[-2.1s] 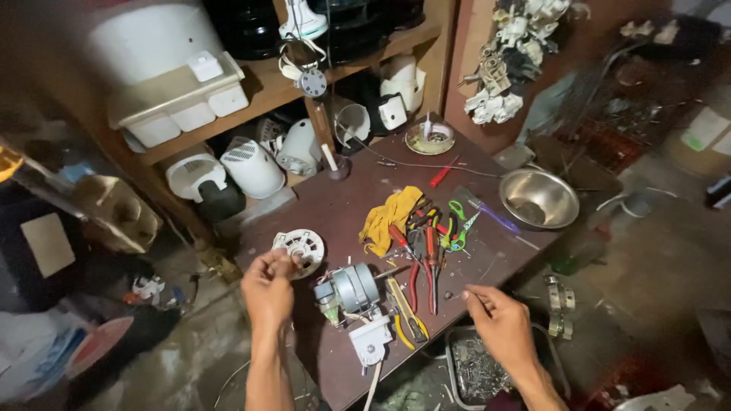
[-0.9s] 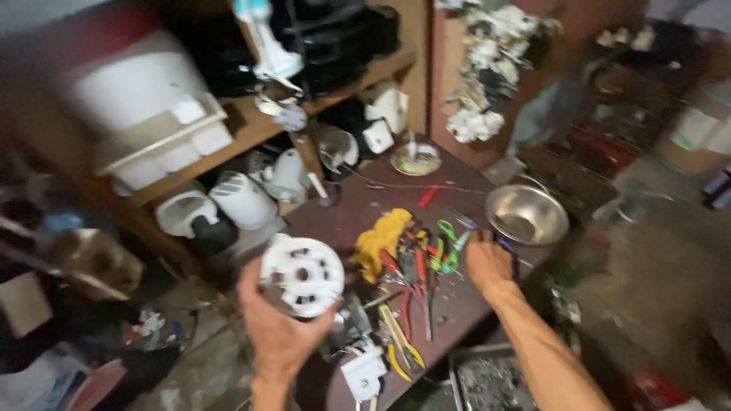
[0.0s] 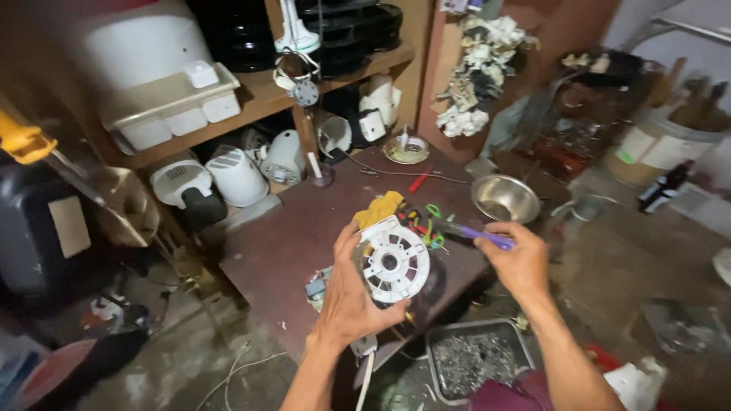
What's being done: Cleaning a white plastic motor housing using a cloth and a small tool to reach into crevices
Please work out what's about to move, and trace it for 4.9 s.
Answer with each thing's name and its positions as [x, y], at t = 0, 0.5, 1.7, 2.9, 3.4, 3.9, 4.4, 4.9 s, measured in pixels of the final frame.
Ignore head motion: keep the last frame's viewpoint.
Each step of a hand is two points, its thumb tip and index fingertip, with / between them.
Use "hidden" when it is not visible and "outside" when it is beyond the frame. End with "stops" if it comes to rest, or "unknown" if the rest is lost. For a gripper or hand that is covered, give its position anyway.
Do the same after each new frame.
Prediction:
round white plastic motor housing: [391, 261] [565, 360] outside outside outside outside outside outside
purple-handled brush: [480, 236] outside outside outside outside outside outside outside
left hand: [410, 302]/[361, 235] outside/[518, 306] outside outside outside outside outside outside
right hand: [478, 240]/[485, 229] outside outside outside outside outside outside outside

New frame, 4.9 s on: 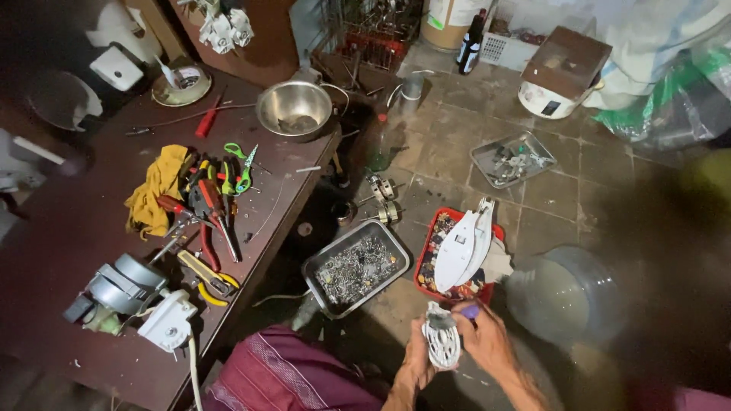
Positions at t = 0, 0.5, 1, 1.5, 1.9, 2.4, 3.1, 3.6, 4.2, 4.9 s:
purple-handled brush: [459, 315] [457, 317] [459, 316] [456, 316] [471, 315] [479, 307] [471, 317] [467, 368] [485, 315] [459, 318]
left hand: [419, 315]/[455, 330] [425, 316]/[462, 334] [413, 313]/[452, 322] [410, 311]/[445, 305] [413, 316]/[446, 312] [416, 316]/[446, 308] [417, 313]/[447, 307] [411, 312]/[451, 314] [421, 314]/[459, 325] [428, 316]/[466, 336]
right hand: [458, 318]/[455, 316] [452, 322]/[445, 319] [455, 320]/[449, 317] [454, 311]/[451, 309] [463, 316]/[464, 324] [475, 306]/[472, 305] [470, 317]/[464, 314] [459, 367]/[456, 352] [479, 316]/[477, 313] [463, 336]/[457, 334]

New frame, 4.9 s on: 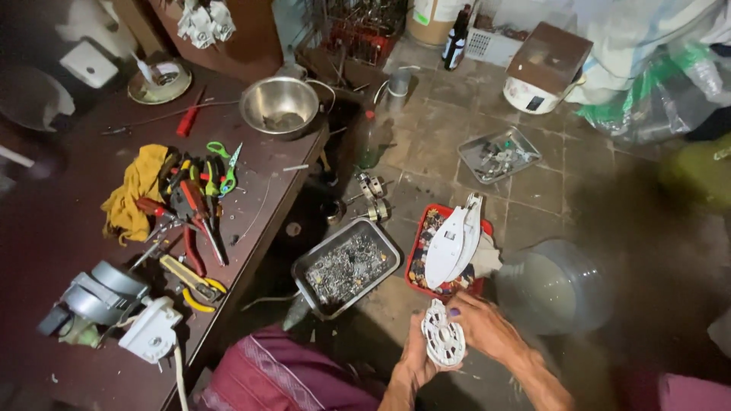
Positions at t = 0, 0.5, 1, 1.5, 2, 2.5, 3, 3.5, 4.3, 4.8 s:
round white plastic motor housing: [443, 335] [437, 321] [439, 326] [441, 328] [444, 330] [438, 324] [438, 325] [440, 334] [412, 327] [397, 323]
purple-handled brush: [453, 312] [467, 300] [464, 291] [461, 299] [462, 293] [475, 292] [471, 297] [466, 292] [305, 214] [248, 187]
left hand: [422, 311]/[460, 329] [411, 305]/[449, 308] [419, 307]/[452, 310] [419, 307]/[454, 313] [423, 309]/[460, 320] [437, 316]/[438, 309] [459, 338]/[421, 299] [455, 337]/[423, 316] unknown
right hand: [457, 330]/[451, 328] [468, 309]/[458, 308] [459, 292]/[452, 291] [455, 304]/[453, 309] [456, 299]/[454, 297] [472, 299]/[466, 300] [469, 298]/[463, 293] [461, 295]/[458, 293] [306, 227]/[292, 207] [329, 256]/[302, 234]

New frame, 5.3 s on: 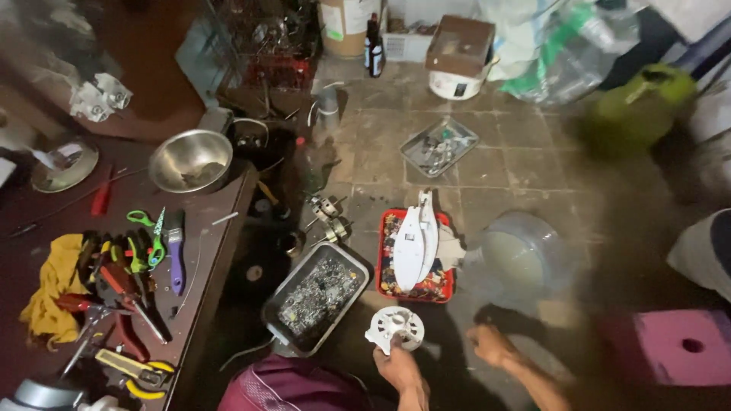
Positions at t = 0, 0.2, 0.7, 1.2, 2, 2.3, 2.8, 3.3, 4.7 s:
round white plastic motor housing: [396, 330] [383, 332] [379, 308] [354, 281] [325, 297] [318, 298] [30, 317] [27, 373] outside
off-white cloth: [450, 248] [450, 248] [446, 231] [464, 233] [342, 309] [356, 274] [101, 272] [93, 371] outside
left hand: [395, 334]/[388, 333] [381, 338]/[373, 339] [384, 319]/[370, 316] [365, 300]/[346, 285] [300, 320]/[328, 291] [287, 320]/[308, 287] outside/[29, 301] outside outside
right hand: [478, 343]/[467, 337] [455, 282]/[451, 277] [447, 243]/[450, 254] [486, 223]/[480, 219] [354, 309]/[353, 306] [372, 267]/[367, 251] [143, 276]/[112, 251] [92, 362]/[104, 320] outside

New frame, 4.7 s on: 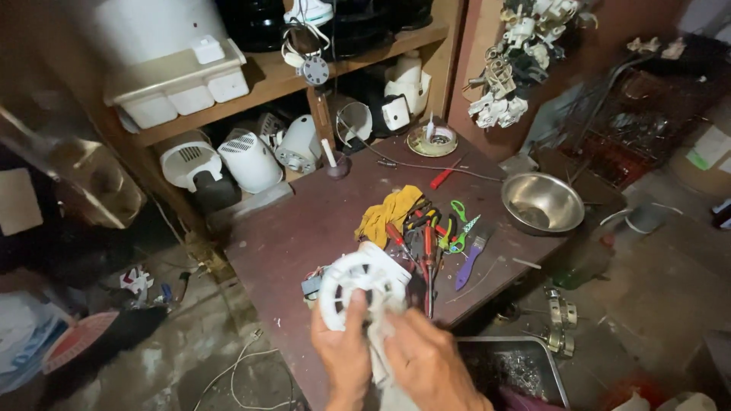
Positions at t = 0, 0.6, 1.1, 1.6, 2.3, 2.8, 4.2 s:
round white plastic motor housing: [360, 290] [390, 303] [398, 312] [404, 321] [397, 319] [407, 317] [396, 356]
off-white cloth: [386, 342] [431, 311] [450, 264] [429, 280] [409, 298] [456, 278] [443, 311]
left hand: [357, 291]/[346, 277] [383, 301]/[371, 276] [406, 316]/[385, 288] [426, 331]/[410, 305] [416, 338]/[401, 314] [416, 334]/[408, 317] [389, 338]/[392, 311]
right hand: [389, 336]/[379, 309] [431, 285]/[436, 271] [461, 266]/[456, 250] [432, 284]/[434, 275] [410, 304]/[404, 284] [495, 261]/[485, 247] [430, 307]/[420, 297]

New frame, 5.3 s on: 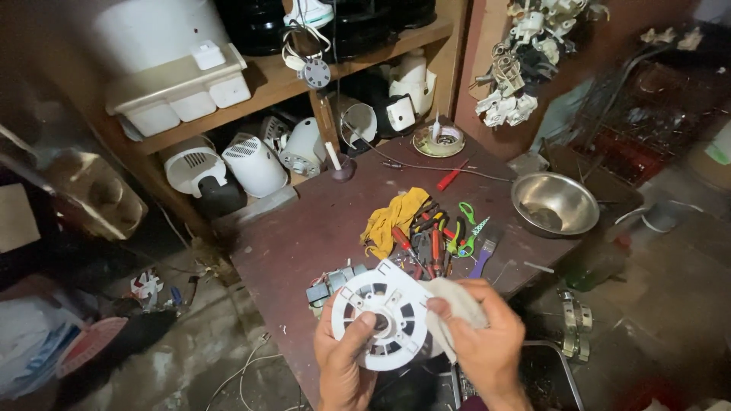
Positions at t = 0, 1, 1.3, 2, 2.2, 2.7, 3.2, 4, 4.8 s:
round white plastic motor housing: [380, 320] [400, 331] [422, 345] [385, 313] [387, 320] stops
off-white cloth: [455, 308] [423, 314] [453, 300] [437, 321] [471, 299] [431, 339] [408, 329] [434, 328] [433, 339]
left hand: [370, 316]/[353, 291] [423, 383]/[414, 326] [437, 370]/[428, 341] [398, 323]/[382, 297] [396, 326]/[380, 299] [420, 340]/[411, 297] [398, 345]/[399, 303] [416, 339]/[402, 300] [415, 337]/[401, 303]
right hand: [437, 303]/[455, 288] [413, 325]/[413, 297] [442, 298]/[447, 287] [436, 293]/[451, 277] [484, 289]/[476, 267] [426, 336]/[416, 315] [409, 336]/[390, 326] [427, 322]/[412, 307] [428, 321]/[412, 305]

